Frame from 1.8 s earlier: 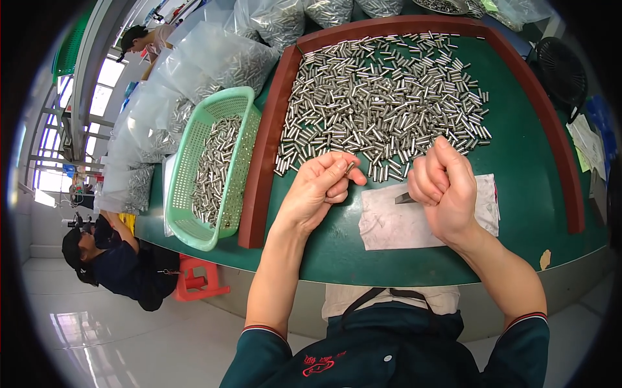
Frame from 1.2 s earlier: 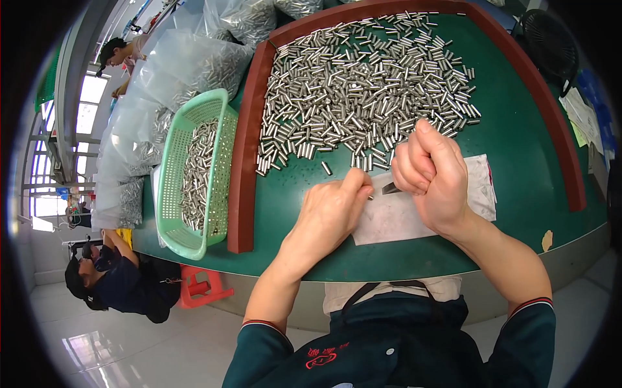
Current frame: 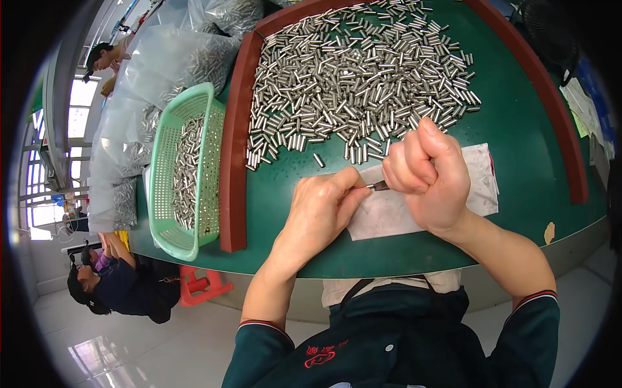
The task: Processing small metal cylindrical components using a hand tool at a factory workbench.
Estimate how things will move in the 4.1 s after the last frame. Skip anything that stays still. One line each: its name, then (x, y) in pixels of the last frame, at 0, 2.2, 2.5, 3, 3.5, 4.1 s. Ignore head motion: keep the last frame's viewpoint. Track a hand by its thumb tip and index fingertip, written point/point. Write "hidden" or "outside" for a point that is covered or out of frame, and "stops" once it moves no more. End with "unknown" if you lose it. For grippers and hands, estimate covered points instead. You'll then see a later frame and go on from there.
small steel cylinder: (368, 187) (325, 156) (318, 148) hidden hidden hidden
handful of small steel cylinders: hidden hidden (302, 179) (290, 169) (305, 162) (323, 155)
left hand: (360, 190)/(353, 190) (316, 154)/(325, 159) (309, 149)/(321, 155) (279, 132)/(297, 145) (352, 149)/(339, 151) (343, 147)/(343, 151)
right hand: (424, 119)/(432, 176) (418, 118)/(429, 172) (414, 111)/(427, 166) (430, 112)/(438, 166) (429, 103)/(439, 156) (426, 106)/(436, 159)

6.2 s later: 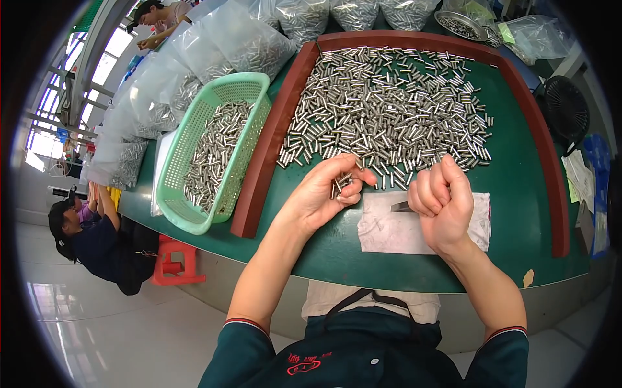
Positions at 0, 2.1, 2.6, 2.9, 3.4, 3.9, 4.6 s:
handful of small steel cylinders: (340, 184) (352, 179) hidden hidden hidden hidden hidden
small steel cylinder: hidden (378, 178) (368, 173) (365, 174) (383, 205) stops
left hand: (348, 156)/(352, 167) (370, 180)/(373, 180) (359, 170)/(370, 167) (358, 169)/(370, 169) (379, 212)/(377, 203) stops

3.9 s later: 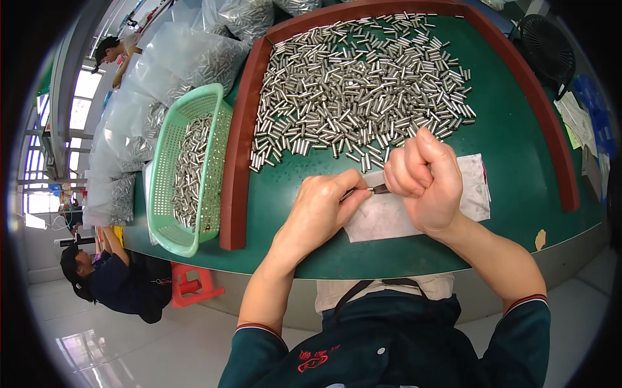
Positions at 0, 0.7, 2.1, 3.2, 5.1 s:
left hand: (362, 193)/(356, 192) (362, 194)/(356, 191) (301, 143)/(321, 138) (317, 155)/(315, 147) (363, 191)/(361, 187)

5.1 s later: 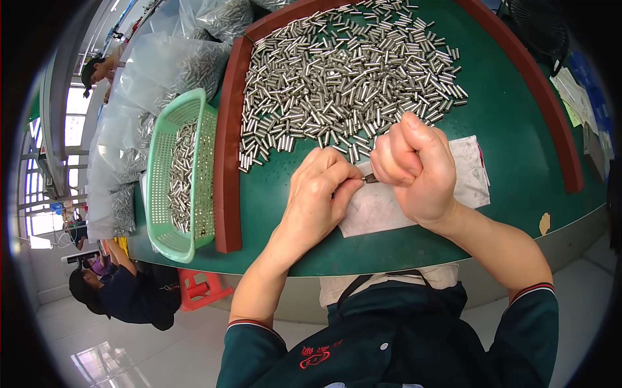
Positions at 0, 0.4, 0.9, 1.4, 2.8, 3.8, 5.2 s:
small steel cylinder: (363, 178) (364, 176) (316, 146) (311, 144) hidden hidden hidden
left hand: (353, 183)/(351, 179) (352, 180)/(352, 178) (307, 142)/(316, 136) (300, 139)/(316, 135) (356, 182)/(348, 181) (354, 183)/(347, 181) (324, 159)/(314, 158)

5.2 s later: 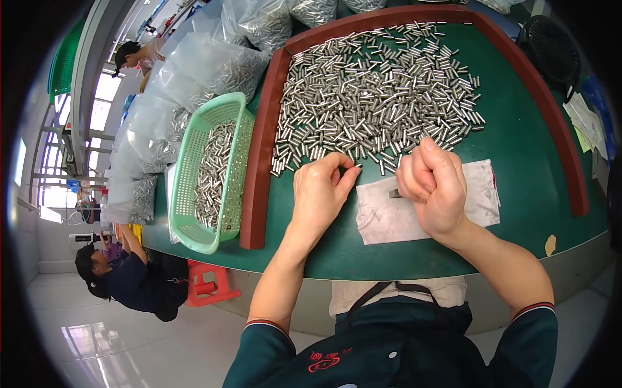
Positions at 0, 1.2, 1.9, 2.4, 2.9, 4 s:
small steel cylinder: (358, 167) (390, 199) (390, 196) (343, 160) hidden hidden
left hand: (352, 172)/(343, 170) (381, 203)/(376, 198) (379, 201)/(373, 197) (334, 154)/(346, 152) (354, 162)/(337, 162) (376, 197)/(372, 194)

